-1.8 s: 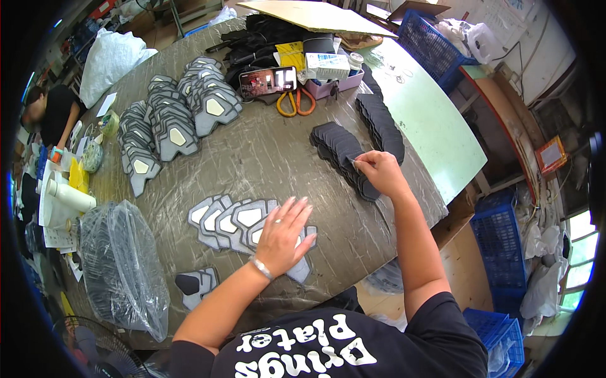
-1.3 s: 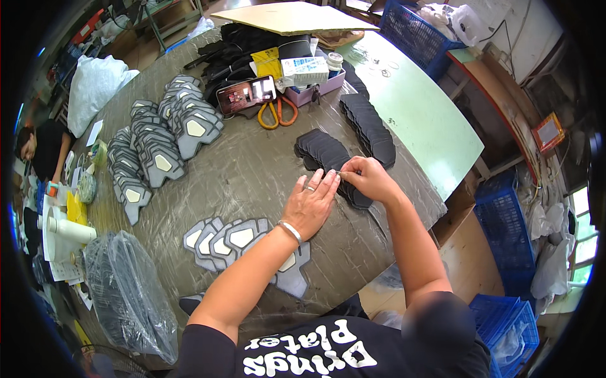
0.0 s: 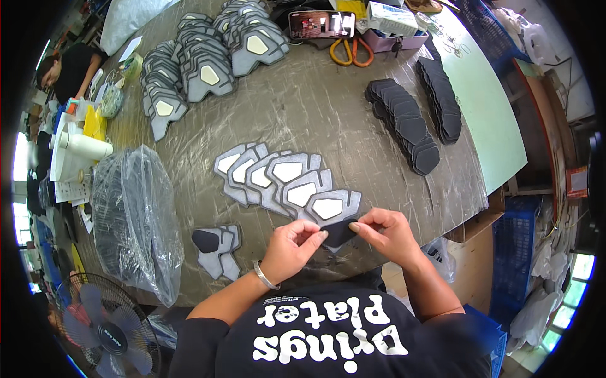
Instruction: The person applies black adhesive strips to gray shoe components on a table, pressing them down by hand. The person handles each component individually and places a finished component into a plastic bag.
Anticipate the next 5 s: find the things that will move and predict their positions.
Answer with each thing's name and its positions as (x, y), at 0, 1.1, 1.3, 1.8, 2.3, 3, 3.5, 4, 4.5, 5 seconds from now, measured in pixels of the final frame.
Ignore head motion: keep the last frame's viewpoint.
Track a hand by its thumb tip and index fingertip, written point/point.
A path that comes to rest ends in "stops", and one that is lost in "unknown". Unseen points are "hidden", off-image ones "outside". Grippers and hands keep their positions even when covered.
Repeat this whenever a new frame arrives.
gray shoe component: (335, 212) (335, 212) (335, 212) (335, 212) (335, 212) (327, 227) (218, 249) stops
black adhesive patch: (339, 232) (330, 210) (331, 211) (334, 208) (328, 210) (324, 218) (206, 247) stops
black adhesive patch: hidden hidden hidden hidden hidden hidden hidden (418, 144) (443, 132) (306, 206)
left hand: (324, 233)/(322, 233) (318, 239)/(320, 220) (319, 238)/(324, 215) (321, 232)/(325, 211) (319, 242)/(321, 216) (313, 239)/(307, 213) (201, 248)/(188, 235) (309, 227)/(307, 204) (318, 231)/(312, 206) (295, 218)/(299, 219)
right hand: (355, 226)/(360, 217) (345, 207)/(350, 215) (345, 208)/(350, 215) (343, 210)/(356, 211) (334, 253)/(329, 220) (338, 216)/(344, 202) (402, 158)/(415, 145) (410, 132)/(416, 131) (463, 141)/(457, 142) (321, 226)/(323, 209)

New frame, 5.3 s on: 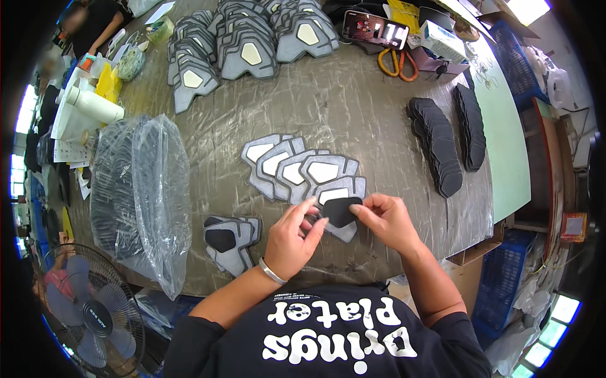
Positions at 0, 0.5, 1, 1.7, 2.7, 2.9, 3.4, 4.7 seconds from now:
gray shoe component: (343, 199) (343, 199) (343, 199) (343, 199) (343, 199) (340, 207) (245, 251) (235, 239)
gray shoe component: (328, 173) (328, 173) (328, 173) (328, 173) (328, 173) (328, 173) (330, 181) (345, 244)
black adhesive patch: (341, 212) (334, 199) (333, 198) (336, 196) (333, 195) (334, 198) (238, 245) (225, 233)
left hand: (322, 223)/(320, 215) (327, 238)/(325, 217) (325, 237)/(327, 208) (328, 226)/(328, 198) (324, 238)/(323, 209) (325, 236)/(322, 207) (252, 242)/(234, 218) (309, 173)/(289, 142)
right hand: (353, 210)/(358, 213) (348, 197)/(357, 204) (348, 195)/(355, 202) (347, 205)/(356, 196) (339, 241)/(340, 200) (348, 202)/(358, 169) (318, 225)/(315, 201) (371, 212)/(379, 189)

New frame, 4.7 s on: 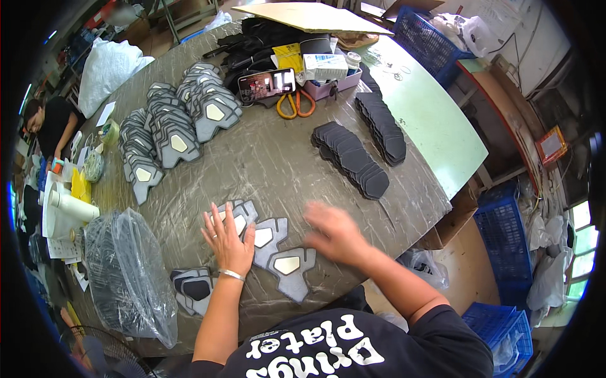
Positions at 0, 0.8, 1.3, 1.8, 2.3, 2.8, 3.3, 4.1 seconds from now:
black adhesive patch: hidden (367, 169) (359, 173) (356, 168) (399, 144) (301, 240) (312, 266) (297, 268)
left hand: (252, 226)/(227, 206) (290, 249)/(270, 220) (335, 195)/(345, 170) (335, 190)/(345, 169) (339, 188)/(344, 166) (283, 243)/(286, 242) (287, 294)/(283, 278) (291, 294)/(289, 277)
right hand: (312, 239)/(309, 217) (354, 160)/(356, 160) (351, 163)/(354, 165) (354, 162)/(354, 162) (407, 152)/(407, 150) (321, 246)/(325, 227) (319, 262)/(327, 271) (305, 266)/(314, 275)

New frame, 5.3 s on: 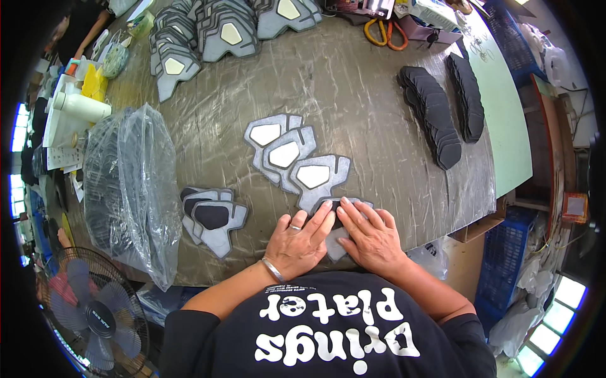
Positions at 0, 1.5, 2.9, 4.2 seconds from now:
gray shoe component: (340, 222) (257, 238) (218, 231) (218, 231)
gray shoe component: (318, 180) (318, 181) (324, 193) (325, 193)
black adhesive patch: (336, 213) (246, 233) (208, 228) (208, 228)
black adhesive patch: hidden hidden (441, 128) (333, 191)
left hand: (317, 238)/(332, 214) (245, 226)/(243, 213) (340, 222)/(347, 199) (318, 207)/(320, 208)
right hand: (342, 239)/(341, 211) (314, 216)/(316, 175) (431, 117)/(439, 105) (334, 234)/(339, 209)

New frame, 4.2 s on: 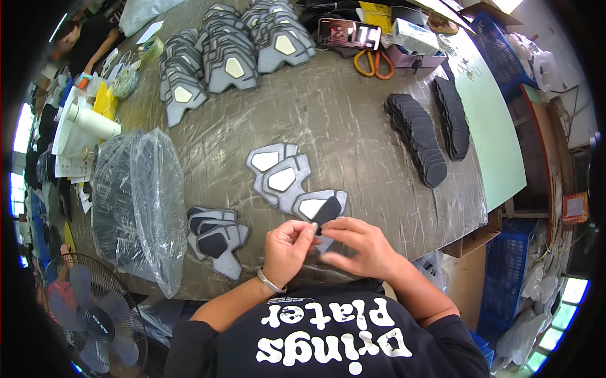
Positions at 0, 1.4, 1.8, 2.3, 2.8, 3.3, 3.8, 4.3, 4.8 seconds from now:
gray shoe component: (319, 213) (319, 213) (319, 213) (319, 213) (319, 213) (319, 213) (319, 213) (319, 216) (230, 246)
black adhesive patch: (327, 213) (321, 212) (321, 212) (319, 211) (312, 205) (315, 207) (314, 206) (316, 206) (226, 237)
left hand: (313, 227)/(315, 228) (309, 244)/(310, 221) (310, 241)/(311, 215) (308, 238)/(311, 211) (309, 242)/(308, 213) (306, 246)/(304, 218) (310, 244)/(305, 217) (309, 243)/(304, 216) (225, 247)/(212, 224)
right hand: (327, 252)/(331, 228) (331, 208)/(338, 217) (330, 209)/(340, 218) (332, 210)/(339, 207) (320, 237)/(316, 206) (322, 248)/(318, 222) (313, 232)/(310, 200) (325, 221)/(329, 188) (280, 208)/(280, 171)

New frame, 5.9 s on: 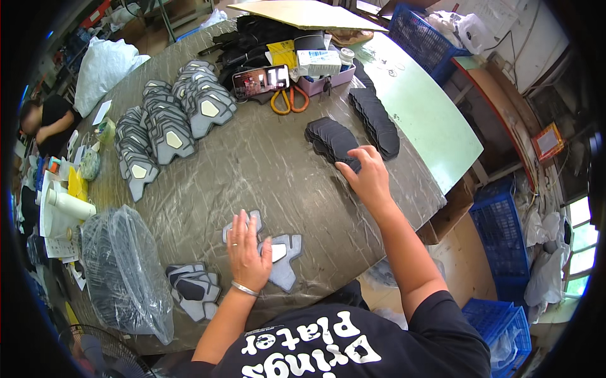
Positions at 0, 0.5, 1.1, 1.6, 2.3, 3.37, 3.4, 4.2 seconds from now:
black adhesive patch: (352, 165) (352, 161) (357, 149) (392, 134) (286, 246) (283, 252) stops
left hand: (264, 241)/(248, 217) (269, 254)/(254, 230) (278, 240)/(266, 214) (350, 169)/(348, 153) (269, 246)/(271, 244) (283, 282)/(275, 264) (282, 282)/(275, 263) (278, 278)/(275, 253)
right hand: (340, 166)/(351, 155) (340, 155)/(344, 155) (362, 141)/(358, 145) (402, 142)/(397, 137) (304, 241)/(309, 232) (296, 250)/(301, 258) (296, 250)/(302, 258) (297, 254)/(310, 253)

